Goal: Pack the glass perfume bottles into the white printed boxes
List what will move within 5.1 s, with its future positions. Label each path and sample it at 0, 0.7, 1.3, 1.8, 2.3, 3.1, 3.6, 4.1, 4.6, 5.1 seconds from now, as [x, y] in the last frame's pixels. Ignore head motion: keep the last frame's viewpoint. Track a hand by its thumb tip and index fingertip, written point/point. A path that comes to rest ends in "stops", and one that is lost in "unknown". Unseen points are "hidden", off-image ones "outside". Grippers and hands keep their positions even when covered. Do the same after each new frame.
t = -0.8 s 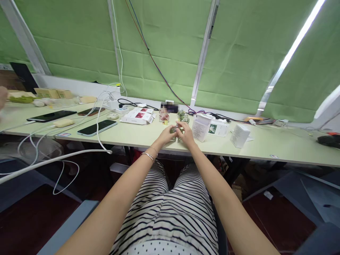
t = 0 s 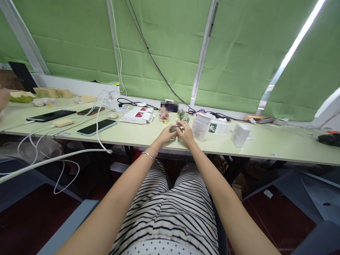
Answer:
right hand: [177, 128]/[175, 121] [177, 128]/[175, 122] [177, 129]/[175, 122] [178, 128]/[177, 119] [176, 138]/[178, 135] [183, 119]/[181, 117] [179, 125]/[177, 120] [181, 130]/[176, 121] [198, 132]/[199, 122] [196, 137]/[197, 131]

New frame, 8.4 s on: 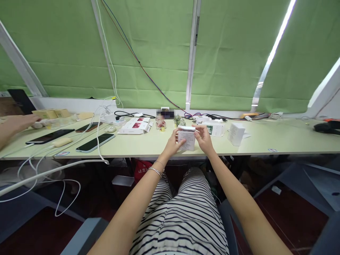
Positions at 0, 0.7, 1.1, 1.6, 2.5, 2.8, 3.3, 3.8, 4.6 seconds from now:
white box with printed text: [186, 139] [186, 140] [187, 139] [187, 140] [187, 140] [187, 139] [221, 136] [232, 135] [243, 134]
left hand: [186, 140]/[182, 130] [181, 127]/[182, 131] [181, 128]/[181, 130] [181, 129]/[179, 130] [180, 130]/[179, 129] [182, 133]/[182, 131] [179, 138]/[175, 134] [181, 140]/[178, 135] [182, 141]/[179, 135]
right hand: [196, 132]/[195, 129] [194, 130]/[191, 129] [195, 130]/[192, 129] [196, 130]/[192, 130] [196, 130]/[191, 132] [191, 137]/[190, 131] [224, 134]/[224, 128] [226, 137]/[246, 126] [231, 137]/[249, 135]

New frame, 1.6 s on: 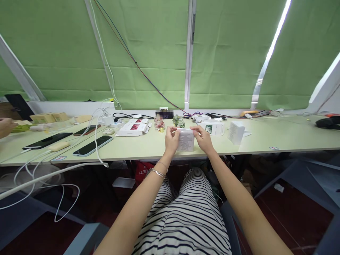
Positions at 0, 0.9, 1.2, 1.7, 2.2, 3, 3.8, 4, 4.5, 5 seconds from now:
white box with printed text: [185, 140] [186, 140] [186, 140] [220, 135] [231, 134] [243, 133] stops
white box with green picture: [212, 129] [212, 129] [212, 129] [212, 129] [212, 129] [212, 129] [212, 129] [206, 130] [205, 130] [186, 132]
left hand: [179, 130]/[177, 130] [178, 131]/[177, 130] [180, 134]/[180, 131] [177, 138]/[174, 134] [180, 141]/[177, 135] [181, 142]/[178, 136] [181, 144]/[182, 141] [181, 144]/[183, 142] [182, 144]/[183, 143] [180, 138]/[174, 132]
right hand: [194, 130]/[190, 130] [194, 130]/[189, 132] [189, 138]/[188, 131] [223, 133]/[223, 128] [226, 136]/[246, 124] [231, 136]/[249, 134] [224, 127]/[233, 116] [213, 132]/[213, 120] [215, 133]/[214, 127] [197, 135]/[198, 133]

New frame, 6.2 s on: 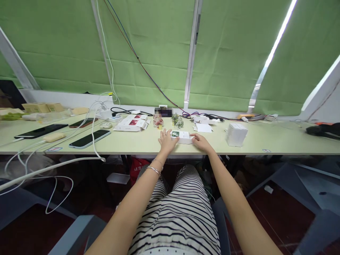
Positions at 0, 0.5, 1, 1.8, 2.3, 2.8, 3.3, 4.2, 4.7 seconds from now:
white box with green picture: [180, 136] [181, 137] [181, 138] [182, 139] [183, 139] [182, 139] [181, 139] [185, 140] [188, 141]
left hand: [178, 137]/[171, 130] [181, 138]/[179, 136] [180, 139]/[179, 138] [182, 140]/[180, 138] [182, 140]/[180, 138] [181, 140]/[179, 138] [181, 139]/[179, 138] [183, 143]/[184, 139] [183, 143]/[185, 140]
right hand: [192, 139]/[189, 136] [190, 145]/[189, 133] [191, 148]/[190, 134] [189, 144]/[189, 135] [192, 142]/[192, 132] [192, 141]/[192, 135] [195, 139]/[194, 134] [201, 132]/[203, 127] [198, 135]/[200, 134]

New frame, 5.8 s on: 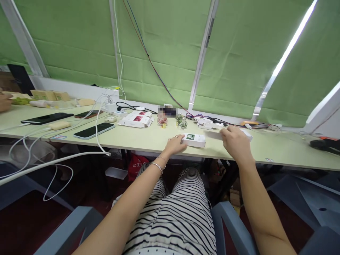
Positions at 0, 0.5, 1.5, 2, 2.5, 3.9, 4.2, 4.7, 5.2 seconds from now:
white box with green picture: [193, 140] [217, 140] [217, 140] [217, 140] [217, 140] [217, 140] [217, 140] [217, 140] [212, 139]
plain white cardboard box liner: [215, 135] [178, 137] [186, 139] [188, 141] [189, 142] [188, 143] [188, 136] [177, 131] [177, 132]
left hand: [186, 145]/[185, 136] [160, 130]/[160, 127] [187, 148]/[180, 132] [188, 149]/[181, 133] [187, 151]/[185, 138] [187, 145]/[184, 134] [174, 127]/[168, 124] [184, 142]/[185, 132] [184, 142]/[183, 132]
right hand: [223, 134]/[220, 136] [180, 145]/[179, 138] [194, 138]/[191, 134] [195, 139]/[192, 135] [193, 148]/[191, 135] [194, 152]/[191, 140] [194, 145]/[194, 134] [181, 142]/[182, 132] [205, 141]/[213, 130]

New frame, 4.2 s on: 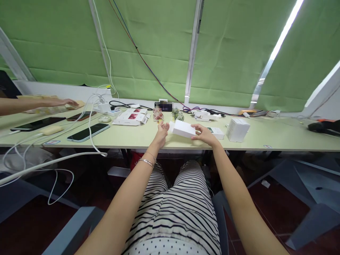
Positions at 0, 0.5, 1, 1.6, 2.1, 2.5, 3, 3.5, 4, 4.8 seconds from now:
white box with green picture: [215, 132] [215, 132] [209, 131] [200, 134] [190, 134] [187, 134] [183, 133] [185, 134] [187, 137] [182, 135]
plain white cardboard box liner: [183, 130] [172, 126] [172, 127] [172, 126] [167, 125] [164, 123] [164, 123] [167, 125] [171, 125] [183, 116]
left hand: [169, 122]/[163, 119] [180, 136]/[180, 126] [180, 136]/[179, 126] [180, 136]/[179, 127] [174, 133]/[178, 125] [176, 130]/[176, 122] [177, 131]/[176, 123] [179, 136]/[180, 128] [179, 136]/[180, 124] [181, 137]/[182, 128]
right hand: [191, 139]/[190, 127] [176, 137]/[178, 126] [202, 133]/[209, 122] [198, 139]/[203, 132] [190, 139]/[188, 126] [189, 142]/[186, 127] [183, 143]/[183, 127] [185, 143]/[185, 128] [188, 139]/[181, 128] [193, 122]/[193, 106]

